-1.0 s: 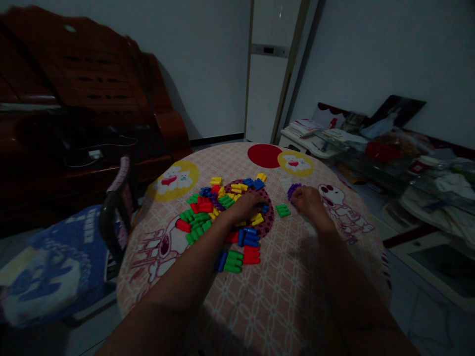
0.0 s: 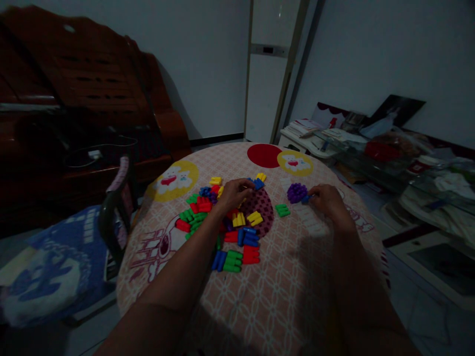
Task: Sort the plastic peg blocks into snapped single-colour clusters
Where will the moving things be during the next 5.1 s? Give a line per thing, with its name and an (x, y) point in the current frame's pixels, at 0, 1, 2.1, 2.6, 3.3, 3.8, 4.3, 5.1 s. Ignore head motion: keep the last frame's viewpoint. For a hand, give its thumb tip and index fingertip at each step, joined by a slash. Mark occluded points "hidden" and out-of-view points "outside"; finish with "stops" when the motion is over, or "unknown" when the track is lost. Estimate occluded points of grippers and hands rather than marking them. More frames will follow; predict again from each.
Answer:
purple peg block: hidden (228, 225) (240, 220) (309, 187) (308, 203) (308, 205) (308, 206) (314, 215)
left hand: (252, 191)/(254, 189) (242, 189)/(243, 187) (230, 182)/(230, 180) stops
right hand: (313, 199)/(306, 196) (256, 219)/(258, 225) (240, 223)/(234, 220) (310, 184)/(311, 184) (313, 200)/(308, 203) (315, 198)/(312, 201) (307, 196)/(309, 202) (313, 202)/(310, 207)

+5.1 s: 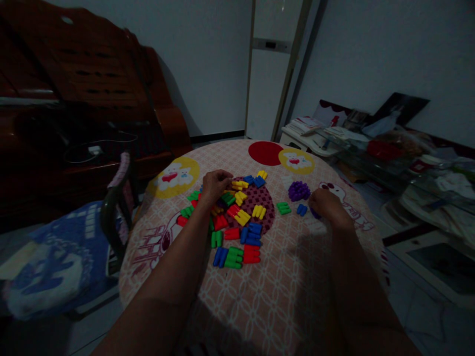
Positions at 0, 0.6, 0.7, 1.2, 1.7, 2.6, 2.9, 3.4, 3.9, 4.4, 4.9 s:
purple peg block: (315, 213) (315, 213) (315, 213) (310, 203) (306, 198) hidden hidden hidden hidden hidden hidden
yellow peg block: (242, 218) (242, 218) (242, 218) (242, 218) (242, 218) (242, 218) (242, 218) (247, 216) stops
left hand: (231, 180)/(233, 178) (231, 181)/(233, 179) (231, 181)/(233, 179) (231, 181)/(233, 179) (231, 181)/(233, 179) (229, 179)/(229, 177) (229, 179)/(229, 177) (231, 180)/(231, 177) (230, 180)/(230, 178) (206, 176)/(205, 173) (215, 196)/(220, 189)
right hand: (314, 200)/(311, 205) (301, 201)/(294, 202) (318, 207)/(316, 207) (314, 208)/(313, 207) (308, 199)/(308, 195) (260, 225)/(259, 227) (257, 229)/(253, 226) (233, 226)/(225, 218) (254, 213)/(247, 213) (261, 210)/(257, 212) (260, 208)/(257, 213)

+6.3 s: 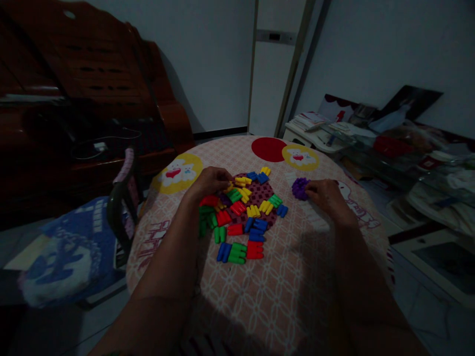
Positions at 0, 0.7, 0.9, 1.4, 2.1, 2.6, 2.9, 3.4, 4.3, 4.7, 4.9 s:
purple peg block: (225, 199) (225, 199) (225, 199) (225, 199) (271, 209) (318, 188) (314, 198) (313, 195) (306, 192) hidden hidden
left hand: (231, 186)/(232, 182) (224, 190)/(225, 189) (224, 197)/(223, 191) (224, 192)/(224, 184) (263, 193)/(259, 187) (247, 179)/(244, 178) (243, 178)/(240, 177) (234, 175)/(231, 173) unknown
right hand: (308, 192)/(303, 194) (306, 191)/(303, 192) (302, 189)/(298, 192) (294, 189)/(292, 193) (273, 207)/(272, 206) (323, 187)/(325, 184) (319, 196)/(317, 192) (318, 195)/(316, 191) (306, 185)/(304, 184) (277, 208)/(271, 204) (274, 206)/(271, 202)

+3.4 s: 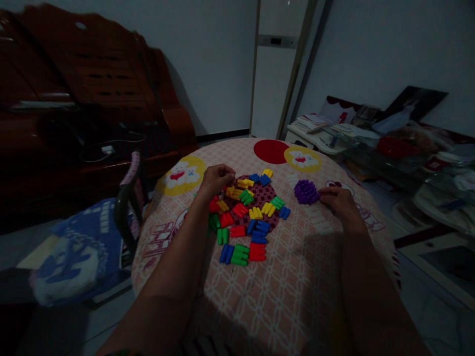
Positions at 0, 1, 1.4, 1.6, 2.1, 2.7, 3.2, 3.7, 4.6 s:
green peg block: (278, 203) (278, 203) (272, 202) (270, 202) (270, 201) (258, 211) (258, 211) (258, 213) (338, 190)
right hand: (320, 197)/(318, 192) (308, 187)/(306, 185) (279, 209)/(273, 206) (276, 208)/(272, 204) (269, 207)/(266, 202) (272, 200)/(266, 194) (266, 208)/(261, 202) (258, 215)/(254, 210) (338, 193)/(337, 188)

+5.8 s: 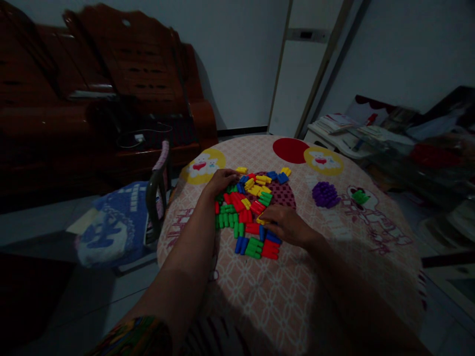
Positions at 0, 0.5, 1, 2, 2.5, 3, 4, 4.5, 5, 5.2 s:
green peg block: (265, 199) (265, 199) (269, 206) (372, 195) (367, 196) (367, 196) (367, 196) hidden hidden hidden
green peg block: hidden hidden hidden hidden hidden hidden (278, 194) (336, 174) (375, 195) (370, 195)
left hand: (238, 177)/(241, 177) (239, 177)/(241, 177) (240, 178)/(242, 177) (240, 178)/(241, 176) (240, 177)/(241, 177) (253, 178)/(253, 177) (276, 200)/(281, 191) (261, 178)/(258, 174) (243, 180)/(241, 179) (244, 180)/(242, 179)
right hand: (263, 224)/(258, 224) (272, 207)/(264, 193) (273, 207)/(271, 203) (372, 199)/(372, 195) (380, 194)/(380, 186) (289, 199)/(285, 203) (286, 198)/(282, 193) (338, 179)/(339, 182) (376, 203)/(375, 202) (373, 202)/(372, 200)

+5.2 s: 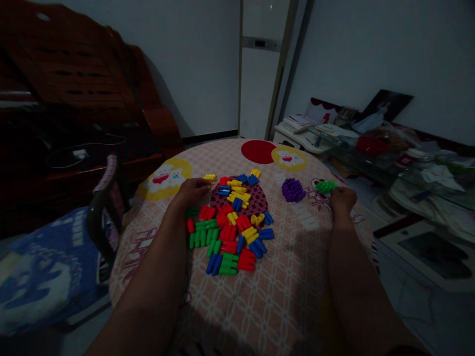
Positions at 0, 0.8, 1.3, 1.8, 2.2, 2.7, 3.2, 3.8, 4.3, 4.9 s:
green peg block: hidden (199, 240) (202, 233) (204, 228) (219, 212) (310, 170) (321, 186) (321, 187) (326, 187) hidden
green peg block: hidden (192, 211) (192, 211) (190, 211) (194, 210) (207, 187) (207, 188) (224, 184) (256, 197) (324, 186)
left hand: (213, 188)/(212, 187) (192, 190)/(194, 191) (195, 194)/(195, 194) (192, 213)/(197, 202) (195, 207)/(199, 199) (208, 183)/(205, 178) (208, 185)/(205, 181) (226, 180)/(223, 175) (254, 197)/(255, 188) (228, 181)/(224, 178)
right hand: (333, 191)/(333, 189) (243, 208)/(238, 199) (218, 233)/(214, 220) (201, 249)/(196, 234) (220, 223)/(214, 217) (310, 171)/(315, 163) (326, 188)/(321, 185) (324, 185)/(323, 184) (257, 192)/(258, 197) (328, 183)/(329, 184)

